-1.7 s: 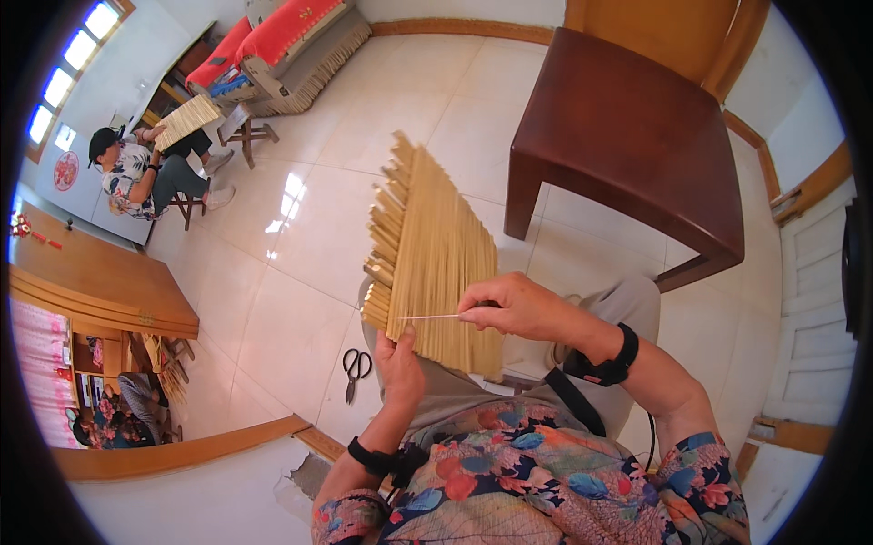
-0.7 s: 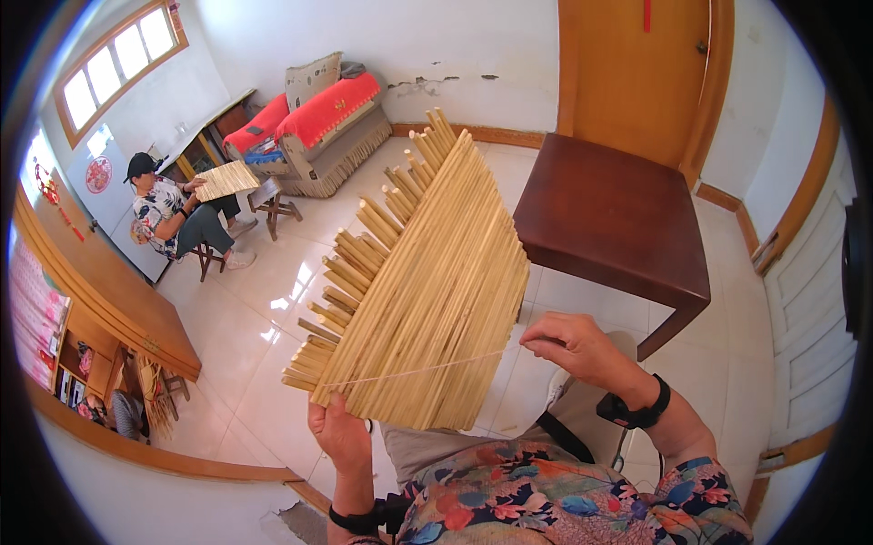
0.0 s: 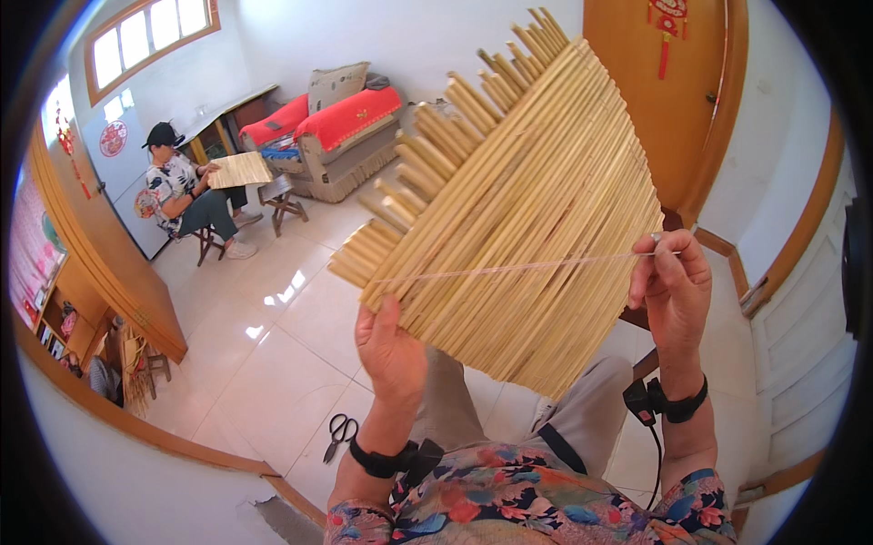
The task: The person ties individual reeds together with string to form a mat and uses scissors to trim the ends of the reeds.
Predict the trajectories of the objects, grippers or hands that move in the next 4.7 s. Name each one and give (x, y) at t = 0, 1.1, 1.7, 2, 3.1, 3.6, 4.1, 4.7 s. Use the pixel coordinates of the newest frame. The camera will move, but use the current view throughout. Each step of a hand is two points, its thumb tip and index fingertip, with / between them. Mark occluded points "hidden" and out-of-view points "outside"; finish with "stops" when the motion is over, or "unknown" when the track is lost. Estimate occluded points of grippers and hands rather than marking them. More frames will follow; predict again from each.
reed mat: (518, 225) (579, 226) (572, 223) (573, 223) (605, 246) (695, 305) (713, 366) (709, 339)
thin string with needle: (516, 267) (497, 267) (482, 271) (484, 272) (539, 305) hidden hidden hidden
left hand: (385, 300)/(386, 272) (484, 272)/(486, 250) (471, 281)/(475, 260) (473, 285)/(475, 263) (540, 332)/(533, 306) (658, 392)/(676, 342) (666, 449)/(695, 419) (654, 406)/(678, 370)
right hand: (657, 253)/(652, 250) (517, 278)/(508, 259) (509, 292)/(499, 267) (513, 297)/(501, 270) (566, 338)/(561, 311) (681, 418)/(686, 397) (665, 489)/(684, 463) (666, 447)/(677, 420)

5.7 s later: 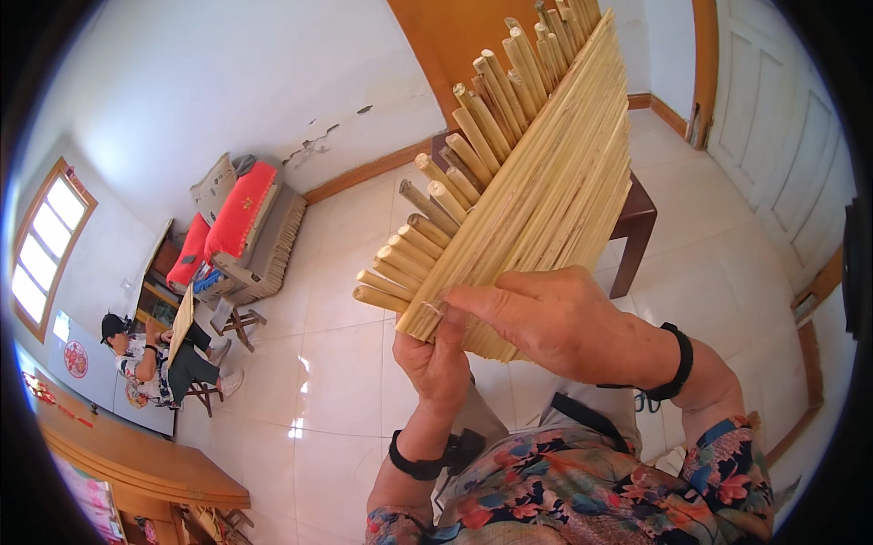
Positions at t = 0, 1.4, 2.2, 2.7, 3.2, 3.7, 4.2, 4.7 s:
reed mat: (525, 198) (516, 200) (544, 207) (687, 282) (693, 295) stops
thin string with needle: (434, 307) (430, 318) (476, 328) hidden hidden hidden (678, 374) (679, 375)
left hand: (452, 308)/(436, 282) (439, 323)/(429, 290) (488, 330)/(473, 300) (660, 375)/(671, 344) (667, 389)/(685, 363) (661, 393)/(681, 365) (656, 387)/(670, 376) (655, 388)/(666, 373)
right hand: (492, 330)/(459, 288) (495, 348)/(458, 303) (543, 364)/(507, 320) (686, 425)/(686, 405) (692, 424)/(694, 404) (699, 419)/(689, 396) (690, 423)/(682, 401) (682, 419)/(680, 405)

